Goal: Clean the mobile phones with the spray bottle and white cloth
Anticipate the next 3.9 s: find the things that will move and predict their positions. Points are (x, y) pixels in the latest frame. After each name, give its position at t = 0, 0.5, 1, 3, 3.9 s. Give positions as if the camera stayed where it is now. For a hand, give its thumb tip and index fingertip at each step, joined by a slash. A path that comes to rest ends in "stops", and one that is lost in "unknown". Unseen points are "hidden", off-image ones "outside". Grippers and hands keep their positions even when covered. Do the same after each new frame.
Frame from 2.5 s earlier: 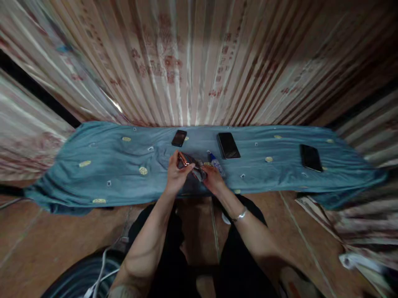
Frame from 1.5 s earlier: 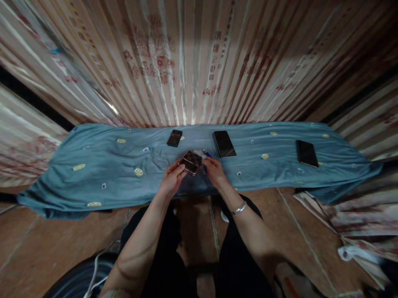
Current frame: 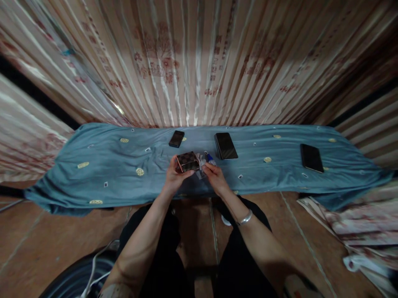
checkered flip phone with gold edges: (188, 162) (195, 168) (189, 172) (193, 171) (185, 164)
white cloth: (201, 164) (204, 158) (189, 163) (196, 161) (197, 167)
left hand: (194, 172)/(180, 156) (201, 180)/(189, 159) (198, 179)/(191, 160) (199, 183)/(189, 159) (194, 172)/(179, 155)
right hand: (200, 166)/(200, 172) (201, 164)/(197, 164) (191, 171)/(184, 159) (197, 161)/(191, 159) (196, 165)/(193, 165)

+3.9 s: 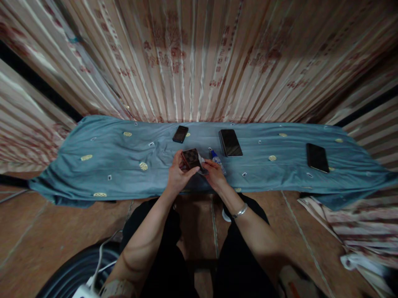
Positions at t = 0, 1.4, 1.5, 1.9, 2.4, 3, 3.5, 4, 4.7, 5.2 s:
checkered flip phone with gold edges: (190, 160) (189, 156) (192, 158) (190, 157) (187, 154) (192, 163) (195, 159) (189, 156) (198, 159) (196, 155)
white cloth: (201, 163) (195, 156) (197, 153) (197, 154) (191, 159) (192, 156) (206, 155) (200, 165) (208, 153) (207, 156)
left hand: (199, 168)/(183, 150) (189, 161)/(187, 158) (192, 162)/(189, 159) (189, 162)/(185, 158) (187, 159)/(183, 156) (196, 169)/(195, 162) (193, 166)/(191, 157) (185, 160)/(182, 156) (193, 162)/(190, 162) (193, 161)/(191, 159)
right hand: (200, 160)/(197, 161) (199, 167)/(193, 157) (200, 164)/(195, 153) (201, 162)/(197, 153) (196, 170)/(190, 159) (197, 161)/(192, 150) (205, 155)/(200, 151) (200, 158)/(194, 161) (207, 151)/(206, 159) unknown

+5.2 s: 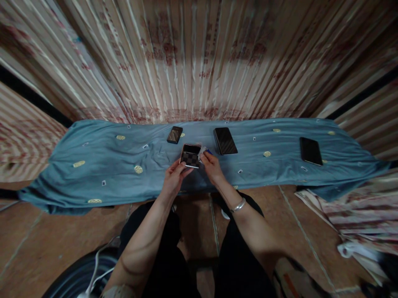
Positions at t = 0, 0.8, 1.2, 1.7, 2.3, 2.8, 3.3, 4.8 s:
checkered flip phone with gold edges: (190, 156) (189, 155) (188, 157) (188, 160) (180, 157) (180, 156) (190, 162) (190, 170)
white cloth: (202, 156) (201, 162) (200, 157) (192, 158) (186, 160) (177, 164) (193, 156) (188, 161)
left hand: (187, 162)/(185, 160) (180, 156)/(184, 156) (183, 159)/(189, 157) (185, 159)/(189, 154) (174, 158)/(185, 158) (179, 160)/(181, 160) (190, 161)/(194, 157) (189, 163)/(190, 163)

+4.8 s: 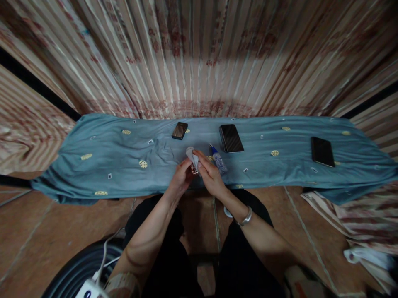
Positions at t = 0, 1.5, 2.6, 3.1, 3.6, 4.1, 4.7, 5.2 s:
checkered flip phone with gold edges: (194, 166) (185, 157) (189, 163) (196, 164) (192, 160) (184, 160) (182, 158) (187, 158)
white cloth: (193, 157) (186, 161) (188, 154) (200, 156) (198, 154) (191, 157) (189, 162) (185, 165)
left hand: (194, 159)/(195, 159) (184, 152)/(183, 150) (189, 155)/(189, 153) (198, 158)/(197, 155) (188, 153)/(191, 152) (177, 154)/(183, 149) (173, 153)/(180, 149) (179, 154)/(184, 153)
right hand: (197, 164)/(190, 151) (191, 170)/(183, 156) (193, 164)/(187, 149) (202, 157)/(194, 150) (199, 157)/(196, 147) (192, 165)/(189, 153) (192, 170)/(187, 161) (190, 170)/(181, 164)

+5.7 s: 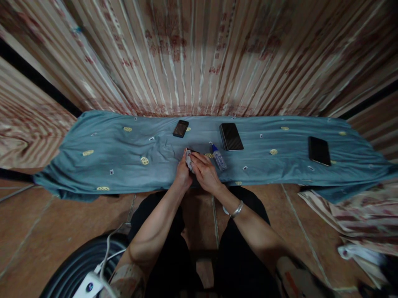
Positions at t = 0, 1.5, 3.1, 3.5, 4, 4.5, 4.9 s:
checkered flip phone with gold edges: (189, 158) (195, 161) (196, 160) (198, 158) (192, 154) stops
white cloth: (189, 161) (200, 154) (199, 156) (203, 153) (200, 158) (196, 157) (195, 158)
left hand: (186, 154)/(189, 151) (191, 152)/(195, 152) (196, 149)/(201, 150) (201, 149)/(200, 149) (187, 144)/(192, 144) (185, 142)/(189, 146) (188, 145)/(191, 148)
right hand: (192, 164)/(185, 156) (203, 155)/(196, 149) (202, 161)/(197, 145) (204, 157)/(200, 144) (201, 161)/(194, 150) (198, 166)/(192, 154) (201, 168)/(192, 154)

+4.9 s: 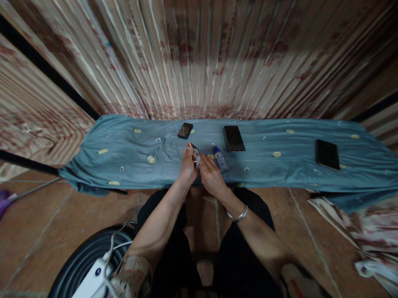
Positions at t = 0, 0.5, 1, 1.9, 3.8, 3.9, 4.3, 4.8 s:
checkered flip phone with gold edges: (193, 155) (196, 153) (198, 152) (200, 148) (197, 154) (198, 154) (196, 154) (206, 152)
white cloth: (197, 157) (198, 156) (204, 158) (209, 162) (207, 163) (208, 163) (211, 160) hidden
right hand: (202, 167)/(194, 154) (202, 166)/(195, 153) (204, 162)/(199, 151) (212, 155)/(204, 157) (194, 163)/(199, 159) (195, 162)/(201, 158) (199, 159)/(202, 158) (215, 148)/(215, 154)

